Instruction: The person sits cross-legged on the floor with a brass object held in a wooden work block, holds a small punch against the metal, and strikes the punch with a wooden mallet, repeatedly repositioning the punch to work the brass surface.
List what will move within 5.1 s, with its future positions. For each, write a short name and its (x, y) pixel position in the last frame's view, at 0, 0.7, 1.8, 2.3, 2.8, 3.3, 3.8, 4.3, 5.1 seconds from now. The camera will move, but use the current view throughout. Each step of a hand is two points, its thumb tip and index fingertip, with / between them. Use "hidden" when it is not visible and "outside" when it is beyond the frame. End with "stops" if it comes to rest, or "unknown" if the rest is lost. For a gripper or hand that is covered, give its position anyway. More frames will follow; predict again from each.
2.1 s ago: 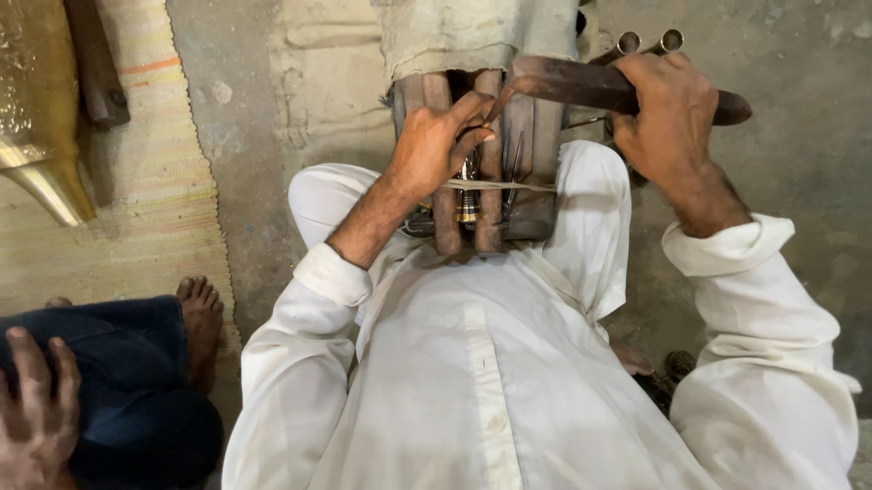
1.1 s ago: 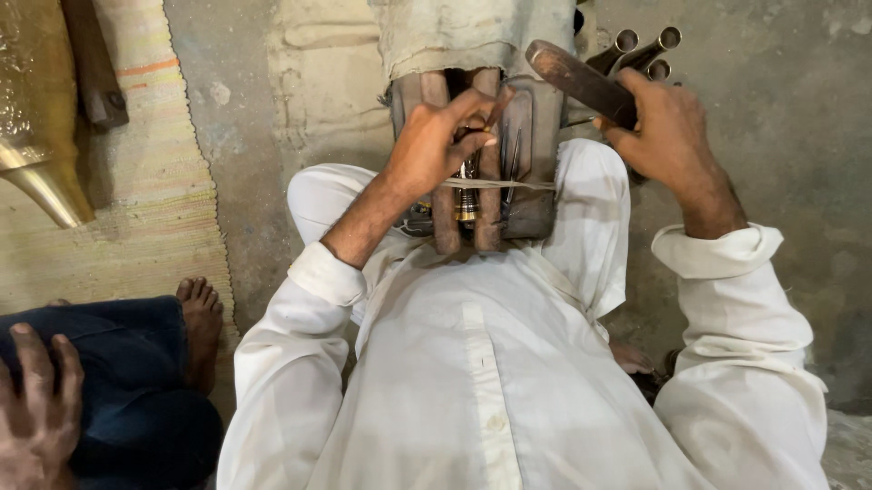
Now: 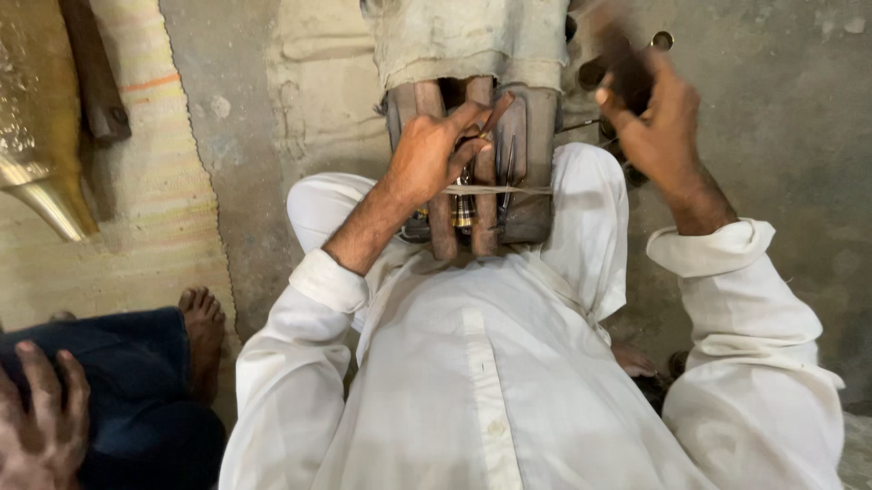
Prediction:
dark wooden mallet stick: (629, 75) (636, 79) (489, 113) (578, 146) (618, 132) (628, 123) (644, 107) (624, 140) (638, 141)
small metal punch: (495, 116) (492, 117) (421, 127) (504, 133) (504, 134) (504, 132) (507, 132) (506, 137) (493, 140)
left hand: (489, 144)/(486, 111) (486, 147)/(484, 113) (433, 152)/(424, 126) (495, 161)/(503, 127) (493, 161)/(497, 128) (493, 159)/(497, 126) (497, 158)/(500, 128) (497, 161)/(502, 129) (484, 160)/(491, 132)
right hand: (602, 98)/(619, 73) (609, 94)/(631, 68) (459, 144)/(486, 115) (558, 175)/(563, 146) (595, 145)/(614, 128) (605, 137)/(630, 112) (610, 133)/(632, 108) (617, 147)/(617, 126) (635, 150)/(627, 123)

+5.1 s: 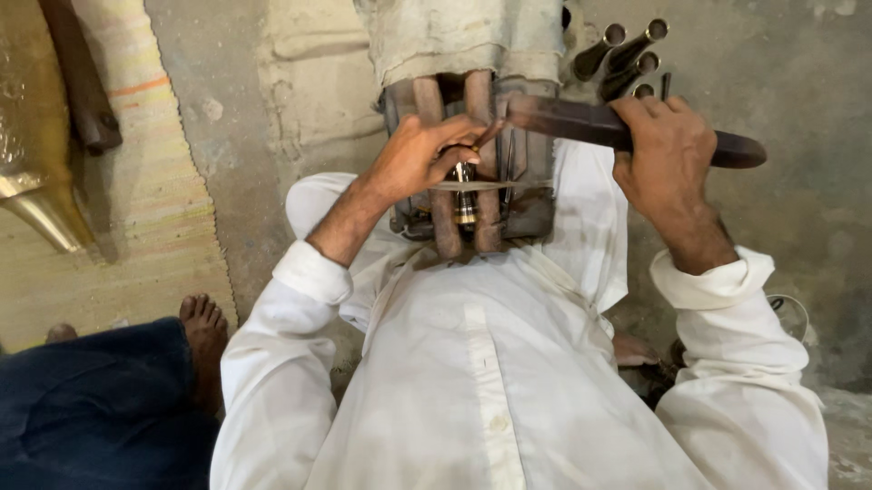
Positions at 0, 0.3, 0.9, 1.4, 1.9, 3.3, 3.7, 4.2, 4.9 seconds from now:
dark wooden mallet stick: (632, 131) (577, 136) (486, 108) (593, 130) (621, 135) (633, 141) (593, 146) (587, 136) (602, 101)
small metal punch: (486, 135) (451, 119) (459, 126) (491, 143) (486, 145) (485, 152) (464, 135) (474, 130) (466, 133)
left hand: (479, 156)/(485, 126) (454, 149)/(453, 119) (458, 154)/(462, 123) (478, 162)/(487, 138) (478, 159)/(487, 137) (460, 160)/(481, 144) (469, 157)/(466, 128) (476, 157)/(466, 127) (469, 155)/(459, 125)
right hand: (629, 141)/(620, 114) (546, 161)/(554, 134) (465, 141)/(477, 122) (570, 141)/(593, 120) (613, 138)/(609, 119) (628, 144)/(618, 122) (574, 178)/(584, 149) (567, 158)/(587, 136) (596, 104)/(586, 89)

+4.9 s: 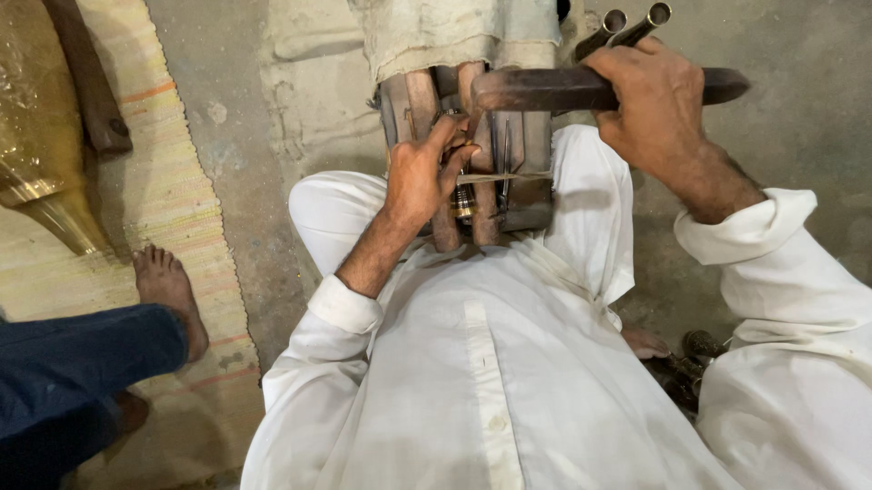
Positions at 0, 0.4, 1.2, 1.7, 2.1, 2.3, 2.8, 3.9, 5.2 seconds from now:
dark wooden mallet stick: (609, 88) (610, 84) (616, 47) (627, 85) (579, 81) (589, 64) (575, 45) (583, 11) (502, 109)
small metal punch: (471, 127) (471, 126) (476, 122) (449, 128) (446, 141) (447, 141) (452, 139) (456, 134) (425, 150)
left hand: (475, 148)/(464, 119) (474, 147)/(462, 117) (478, 147)/(467, 116) (464, 146)/(447, 119) (469, 158)/(454, 134) (471, 158)/(451, 136) (472, 155)/(453, 127) (476, 156)/(456, 131) (440, 180)/(428, 157)
right hand: (603, 92)/(592, 76) (605, 84)/(593, 70) (594, 77)/(602, 41) (610, 93)/(598, 71) (570, 94)/(567, 76) (573, 77)/(571, 63) (573, 62)/(566, 37) (566, 49)/(576, 12) (478, 136)/(486, 116)

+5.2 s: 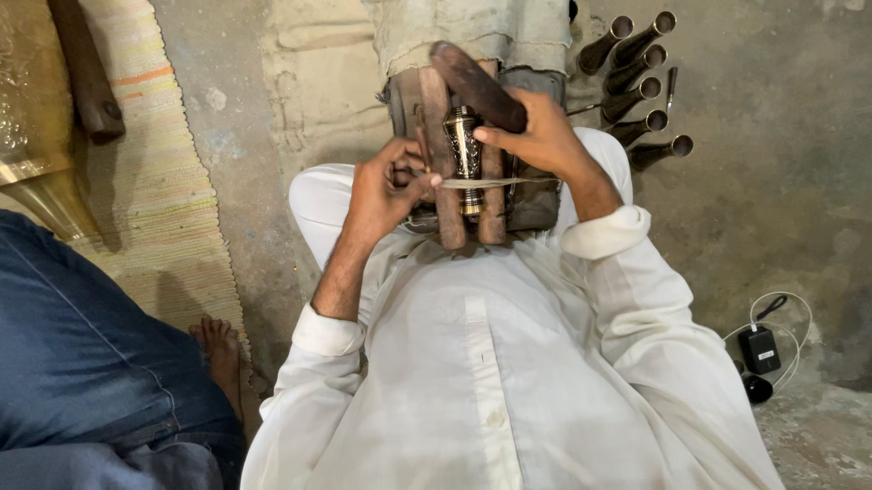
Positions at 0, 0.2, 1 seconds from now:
dark wooden mallet stick: (501, 109) (534, 124) (472, 108)
small metal punch: (422, 147) (432, 135) (444, 124)
left hand: (437, 178)/(426, 155) (448, 163)/(437, 138) (455, 152)/(447, 125)
right hand: (476, 136)/(485, 115) (506, 149)/(516, 144) (456, 132)/(472, 102)

